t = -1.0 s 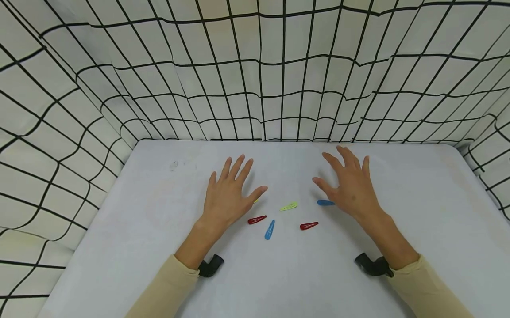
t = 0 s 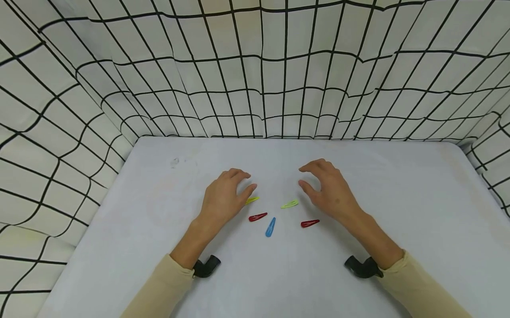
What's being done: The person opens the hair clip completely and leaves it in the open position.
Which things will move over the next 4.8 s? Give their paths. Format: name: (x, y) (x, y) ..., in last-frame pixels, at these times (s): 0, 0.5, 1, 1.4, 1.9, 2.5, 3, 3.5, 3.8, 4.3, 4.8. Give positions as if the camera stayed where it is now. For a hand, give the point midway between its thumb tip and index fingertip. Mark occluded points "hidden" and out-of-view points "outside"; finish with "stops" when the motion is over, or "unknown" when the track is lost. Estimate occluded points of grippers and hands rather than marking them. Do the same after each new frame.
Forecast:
left hand: (243, 182) (241, 187) (239, 193) (238, 198) (237, 200) (237, 203) (237, 204) stops
right hand: (290, 178) (282, 183) (273, 189) (268, 194) (264, 197) (257, 200) (254, 201) stops

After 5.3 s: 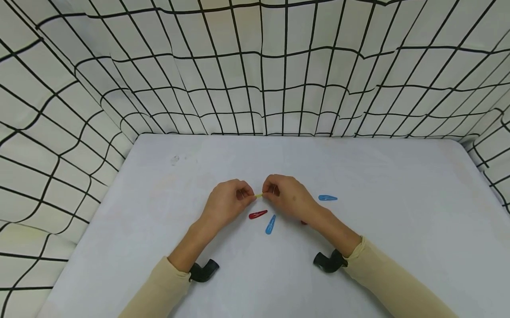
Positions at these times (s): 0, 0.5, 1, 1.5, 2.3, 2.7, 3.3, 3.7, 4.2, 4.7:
left hand: (244, 198) (246, 196) (245, 194) (245, 193) (247, 192) (247, 191) (245, 188) (244, 188) (245, 193) (243, 194)

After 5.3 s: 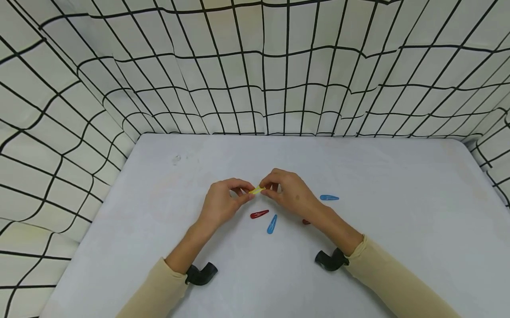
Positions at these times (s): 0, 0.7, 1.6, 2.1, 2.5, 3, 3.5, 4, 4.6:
left hand: (243, 193) (242, 196) (241, 201) (240, 201) (240, 201) (240, 201) (240, 201) (244, 205) (244, 209)
right hand: (251, 191) (252, 194) (251, 198) (251, 199) (251, 199) (251, 199) (254, 195) (256, 198) (256, 207)

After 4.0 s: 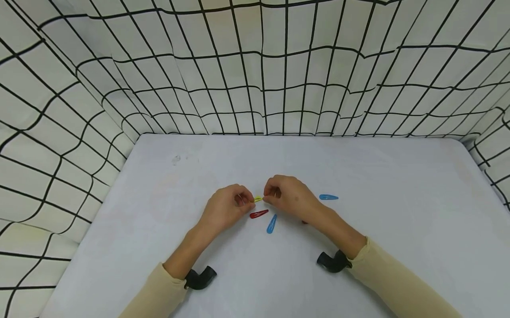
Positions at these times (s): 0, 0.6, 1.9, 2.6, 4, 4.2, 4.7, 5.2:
red hair clip: (258, 214) (258, 214) (258, 213) (258, 205) (257, 195) stops
right hand: (256, 198) (255, 207) (254, 213) (253, 203) (252, 191) stops

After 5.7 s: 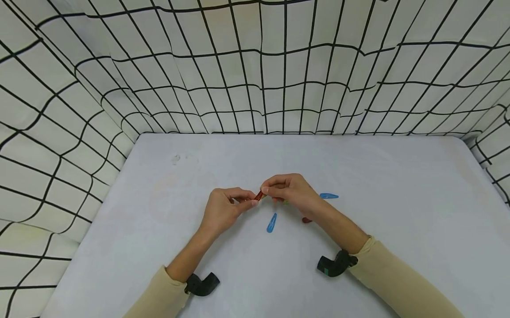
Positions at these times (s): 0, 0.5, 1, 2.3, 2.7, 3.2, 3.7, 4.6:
red hair clip: (259, 196) (259, 196) (256, 193) (257, 194) (255, 197) (253, 199) (252, 203) (249, 210)
left hand: (248, 201) (247, 200) (245, 197) (244, 196) (244, 197) (244, 201) (242, 204) (239, 211)
right hand: (252, 190) (252, 189) (252, 188) (250, 193) (250, 196) (249, 199) (250, 203) (248, 210)

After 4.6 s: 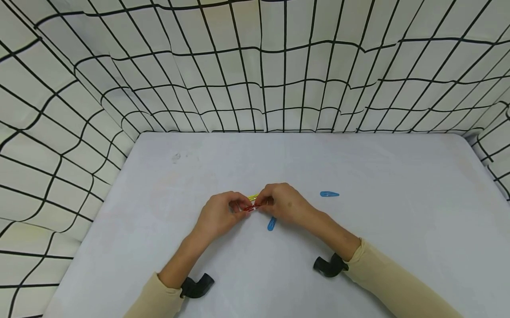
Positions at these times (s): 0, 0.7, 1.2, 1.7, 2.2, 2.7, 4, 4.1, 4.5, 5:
left hand: (240, 210) (237, 212) (237, 212) (240, 211) (246, 212) (249, 216) (257, 227) (257, 227) (257, 224) (259, 221)
right hand: (248, 208) (248, 211) (249, 212) (255, 206) (260, 210) (262, 217) (267, 222) (267, 222) (269, 221) (272, 217)

